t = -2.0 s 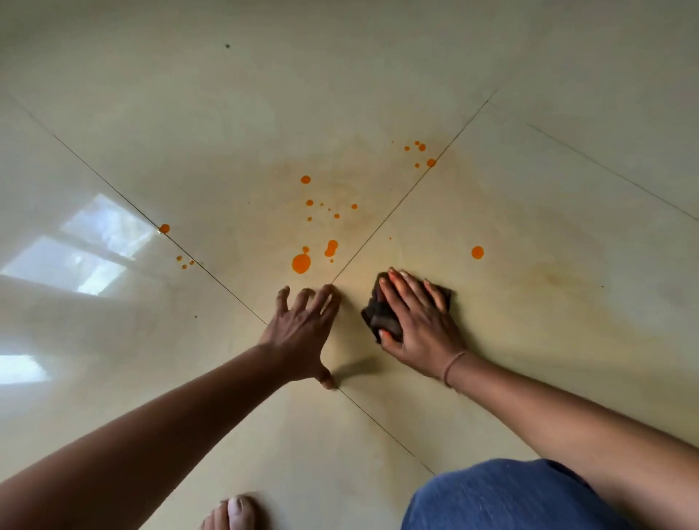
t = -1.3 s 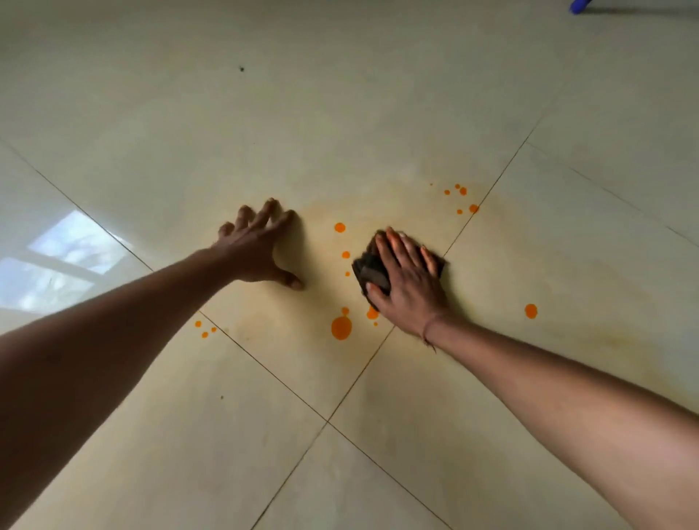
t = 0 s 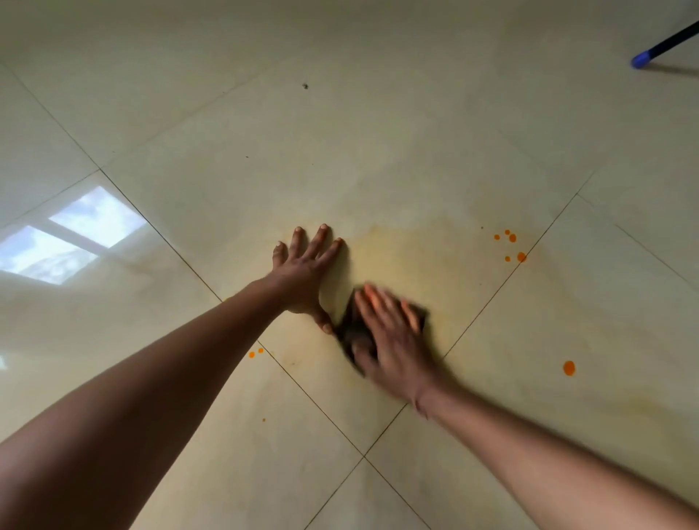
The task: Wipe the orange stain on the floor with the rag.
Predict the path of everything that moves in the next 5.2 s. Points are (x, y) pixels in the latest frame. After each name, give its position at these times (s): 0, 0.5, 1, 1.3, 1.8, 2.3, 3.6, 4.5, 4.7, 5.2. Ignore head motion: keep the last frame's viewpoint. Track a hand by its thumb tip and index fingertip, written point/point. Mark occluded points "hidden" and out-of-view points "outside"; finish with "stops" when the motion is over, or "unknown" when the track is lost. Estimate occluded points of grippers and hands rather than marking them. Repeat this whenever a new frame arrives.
dark brown rag: (377, 327) (413, 377) (402, 327) (388, 374) (277, 348) (234, 299) (360, 361) (548, 361) (576, 388) (566, 301)
left hand: (330, 330)/(337, 236) (331, 330)/(339, 236) (331, 330)/(336, 237) (302, 335)/(268, 248) (197, 354)/(162, 315) (193, 353)/(166, 318) (293, 289)/(267, 253) (476, 314)/(469, 269) (477, 315)/(466, 269) (447, 253)/(426, 213)
right hand: (356, 340)/(361, 292) (396, 398)/(402, 342) (374, 338)/(399, 295) (365, 401)/(369, 339) (256, 382)/(255, 320) (211, 326)/(219, 273) (343, 400)/(335, 339) (519, 360)/(553, 331) (545, 388)/(579, 360) (537, 296)/(572, 279)

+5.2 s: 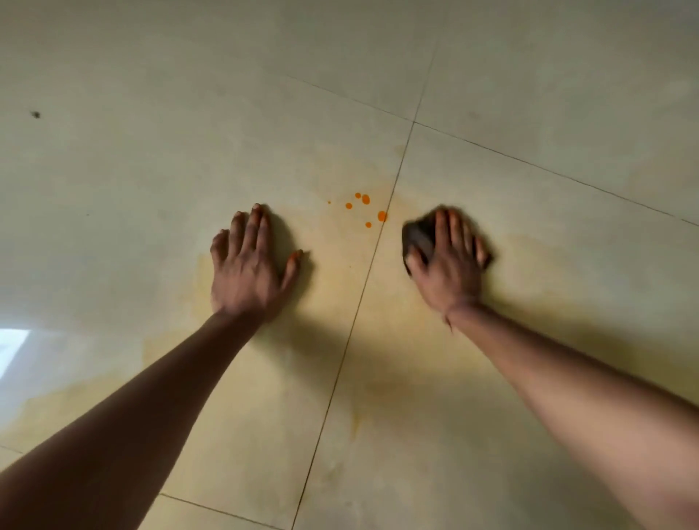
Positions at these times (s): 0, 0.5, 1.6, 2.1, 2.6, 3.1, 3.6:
dark brown rag: (442, 243) (370, 192) (312, 251) (135, 401) (85, 508) (82, 443) (165, 357)
left hand: (297, 251)/(260, 213) (281, 252)/(260, 212) (229, 265)/(211, 227) (1, 452)/outside outside outside outside
right hand: (411, 252)/(441, 215) (341, 208)/(364, 171) (277, 275)/(301, 227) (104, 453)/(106, 373) outside/(35, 503) (83, 483)/(28, 438) (142, 402)/(136, 334)

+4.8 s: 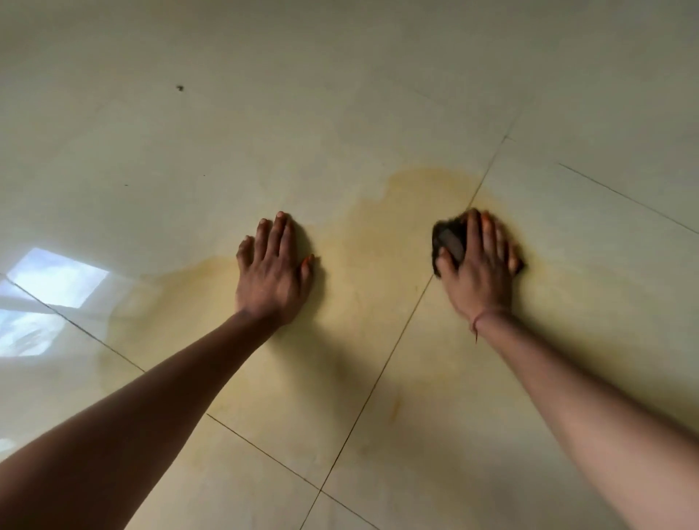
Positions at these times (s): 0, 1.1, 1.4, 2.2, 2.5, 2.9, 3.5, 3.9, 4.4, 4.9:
dark brown rag: (472, 248) (625, 374) (424, 423) (680, 426) (567, 307) (445, 207) (367, 194) (352, 218) (222, 324) (191, 352)
left hand: (310, 258)/(283, 219) (476, 304)/(459, 248) (403, 310)/(394, 265) (533, 340)/(528, 291) (523, 306)/(516, 265) (348, 226)/(336, 191) (324, 232)/(316, 193) (303, 218)/(293, 177) (101, 316)/(80, 284) (90, 322)/(80, 291)
right hand: (442, 252)/(471, 218) (589, 367)/(630, 346) (390, 453)/(409, 384) (643, 420)/(688, 404) (534, 309)/(568, 276) (415, 217)/(444, 180) (346, 213)/(356, 170) (323, 228)/(343, 187) (194, 358)/(193, 298) (180, 386)/(159, 327)

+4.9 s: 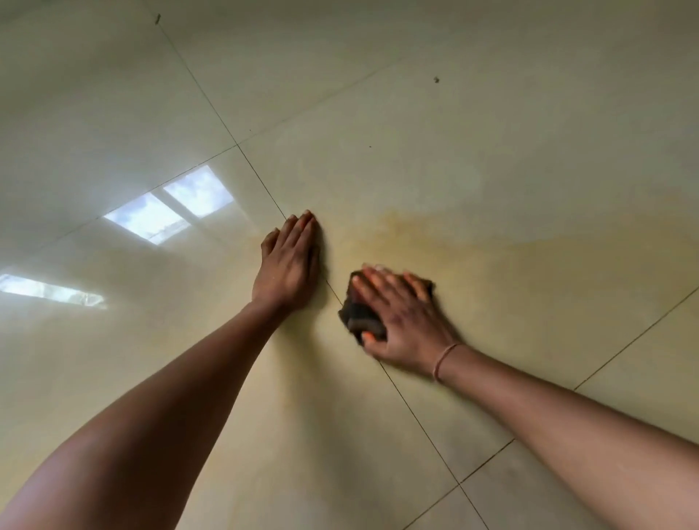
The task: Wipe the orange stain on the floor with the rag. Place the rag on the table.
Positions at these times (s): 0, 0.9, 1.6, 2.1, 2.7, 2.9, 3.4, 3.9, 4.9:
dark brown rag: (382, 306) (514, 285) outside outside hidden hidden hidden hidden hidden
left hand: (316, 246)/(311, 218) (448, 274)/(425, 232) (603, 348)/(606, 292) outside unknown
right hand: (365, 330)/(361, 274) (483, 295)/(505, 253) (675, 309)/outside outside/(698, 504) unknown

